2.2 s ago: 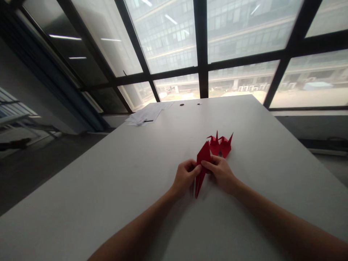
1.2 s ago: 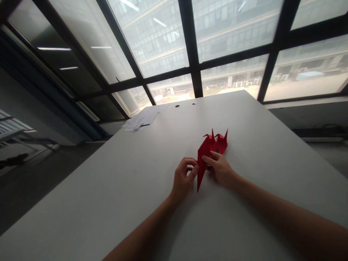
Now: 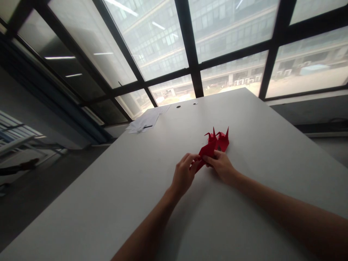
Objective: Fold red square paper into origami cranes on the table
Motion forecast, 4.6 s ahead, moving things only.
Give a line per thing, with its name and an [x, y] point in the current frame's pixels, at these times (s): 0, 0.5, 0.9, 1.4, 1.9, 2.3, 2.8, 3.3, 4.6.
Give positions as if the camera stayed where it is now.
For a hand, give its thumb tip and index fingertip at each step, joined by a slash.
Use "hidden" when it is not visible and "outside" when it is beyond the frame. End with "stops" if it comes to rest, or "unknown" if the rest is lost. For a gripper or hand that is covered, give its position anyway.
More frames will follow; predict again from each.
red origami crane: [207, 152] [206, 152] [206, 152] [203, 154] [200, 157] [202, 157] [202, 159] [204, 173] [188, 159]
left hand: [199, 161]/[201, 159] [199, 171]/[203, 159] [193, 161]/[198, 150] [197, 163]/[200, 160] [197, 161]/[195, 151] [197, 160]/[199, 161] [198, 162]/[197, 159] [201, 171]/[201, 173] [193, 165]/[193, 162]
right hand: [203, 156]/[203, 157] [202, 157]/[201, 157] [204, 155]/[202, 155] [202, 158]/[201, 156] [199, 165]/[195, 159] [199, 163]/[196, 161] [197, 163]/[195, 162] [198, 161]/[203, 166] [195, 169]/[196, 162]

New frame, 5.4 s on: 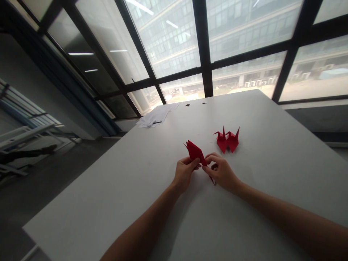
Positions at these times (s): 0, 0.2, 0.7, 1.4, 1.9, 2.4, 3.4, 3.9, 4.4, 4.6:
red origami crane: [196, 154] [197, 154] [195, 153] [199, 156] [202, 160] [201, 160] [206, 165] stops
left hand: [200, 159]/[201, 158] [202, 160]/[202, 158] [200, 158]/[200, 157] [200, 160]/[202, 163] [207, 170]/[205, 171] [208, 170]/[208, 169] [206, 162]/[206, 165] [204, 161]/[205, 165] [198, 156]/[198, 153] [197, 157]/[197, 154]
right hand: [203, 166]/[204, 166] [208, 163]/[207, 163] [209, 163]/[205, 164] [209, 155]/[214, 143] [207, 158]/[207, 159] [206, 158]/[206, 166] [207, 159]/[211, 166] [207, 160]/[207, 163] [206, 167]/[205, 168] [205, 168]/[204, 167]

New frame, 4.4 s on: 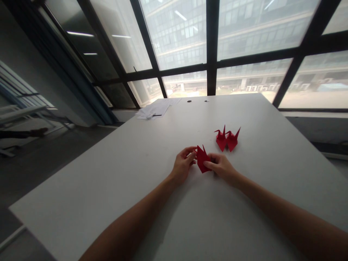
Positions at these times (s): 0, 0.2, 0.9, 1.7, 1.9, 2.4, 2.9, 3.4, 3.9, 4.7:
red origami crane: [203, 160] [202, 161] [202, 158] [200, 161] [202, 157] [201, 159] [203, 154] [201, 152] stops
left hand: [196, 152]/[196, 148] [196, 153]/[195, 150] [197, 155]/[194, 154] [196, 154]/[194, 152] [193, 151]/[196, 147] [199, 155]/[198, 157] [202, 157]/[202, 157] [203, 157]/[202, 159] [200, 155]/[201, 153] [197, 155]/[198, 152]
right hand: [203, 163]/[203, 164] [203, 164]/[201, 163] [202, 161]/[202, 163] [201, 164]/[201, 165] [203, 161]/[203, 162] [202, 162]/[202, 164] [203, 157]/[202, 157] [204, 156]/[205, 159] [204, 157]/[206, 155] [206, 155]/[210, 155]

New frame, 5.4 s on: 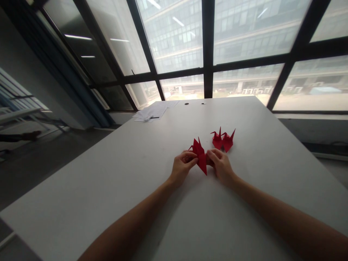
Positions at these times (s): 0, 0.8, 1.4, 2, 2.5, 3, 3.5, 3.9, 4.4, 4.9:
red origami crane: [200, 157] [200, 155] [200, 157] [199, 160] [200, 161] [200, 161] [200, 162] [200, 162] [201, 161] [212, 152]
left hand: [199, 159]/[197, 157] [199, 158]/[197, 152] [199, 158]/[198, 156] [199, 159]/[199, 157] [199, 159]/[199, 159] [198, 158]/[199, 161] [200, 160]/[200, 160] [198, 158]/[198, 158] [198, 158]/[198, 160] [185, 149]/[192, 147]
right hand: [208, 152]/[207, 156] [203, 158]/[207, 150] [202, 158]/[202, 156] [201, 159]/[201, 159] [202, 159]/[202, 161] [202, 159]/[204, 162] [201, 160]/[202, 162] [203, 157]/[204, 161] [204, 155]/[204, 158] [219, 145]/[218, 144]

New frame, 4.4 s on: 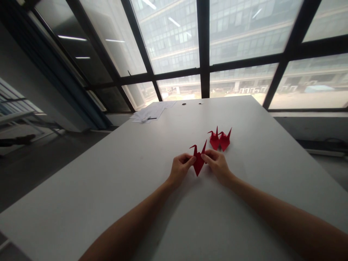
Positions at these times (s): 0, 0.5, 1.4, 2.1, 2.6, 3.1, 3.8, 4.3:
red origami crane: [198, 161] [208, 151] [246, 147] [239, 143] stops
left hand: [196, 158]/[196, 160] [182, 149]/[189, 147] [187, 150]/[190, 147] [187, 149]/[190, 147] [186, 150]/[190, 147] [196, 156]/[198, 148] [221, 191]/[219, 168] [220, 190]/[219, 169]
right hand: [202, 154]/[202, 157] [216, 144]/[215, 143] [249, 141]/[249, 141] [240, 136]/[241, 136] [240, 137]/[240, 136] [261, 139]/[260, 131] [225, 178]/[221, 167] [225, 179]/[220, 168]

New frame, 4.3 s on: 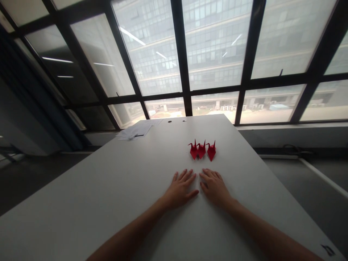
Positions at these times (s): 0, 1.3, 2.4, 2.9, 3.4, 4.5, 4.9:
red origami crane: [194, 151] [188, 150] [174, 173] [180, 164] [176, 165] [178, 168] [185, 158]
left hand: [198, 192]/[198, 175] [189, 146]/[186, 143] [171, 164]/[173, 167] [172, 167]/[172, 168] [173, 165]/[172, 162] [173, 166]/[173, 167] [179, 170]/[177, 173]
right hand: [202, 183]/[199, 174] [201, 183]/[197, 175] [177, 165]/[178, 167] [187, 156]/[189, 159] [185, 160]/[188, 160] [183, 166]/[181, 167] [188, 160]/[187, 163]

